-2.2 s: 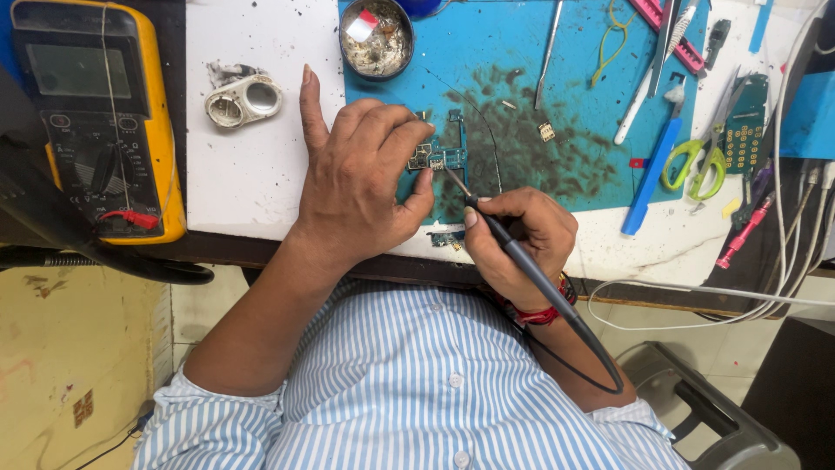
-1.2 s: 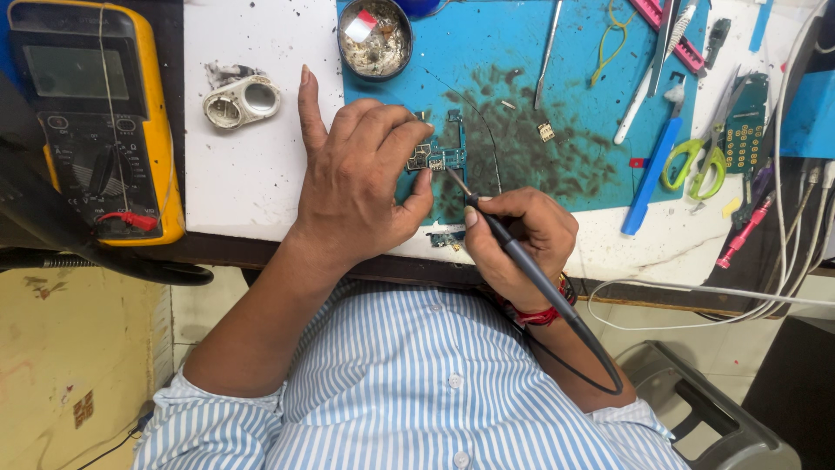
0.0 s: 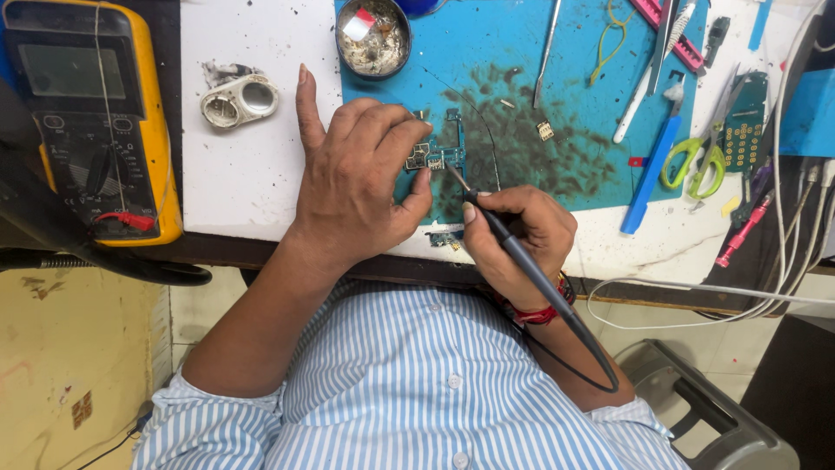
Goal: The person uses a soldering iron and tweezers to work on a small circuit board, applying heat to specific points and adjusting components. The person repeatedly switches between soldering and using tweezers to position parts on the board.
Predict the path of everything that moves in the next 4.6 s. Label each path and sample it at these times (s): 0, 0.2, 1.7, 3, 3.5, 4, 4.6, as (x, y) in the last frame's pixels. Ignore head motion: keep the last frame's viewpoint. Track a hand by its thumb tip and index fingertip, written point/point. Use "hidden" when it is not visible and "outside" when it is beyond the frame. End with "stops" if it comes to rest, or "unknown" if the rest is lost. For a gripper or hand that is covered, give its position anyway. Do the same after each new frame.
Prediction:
right hand: (471, 206)/(486, 202) (471, 206)/(484, 200) (470, 203)/(485, 194) (488, 199)/(503, 189) (484, 198)/(499, 190) (477, 195)/(490, 187) (475, 196)/(489, 187)

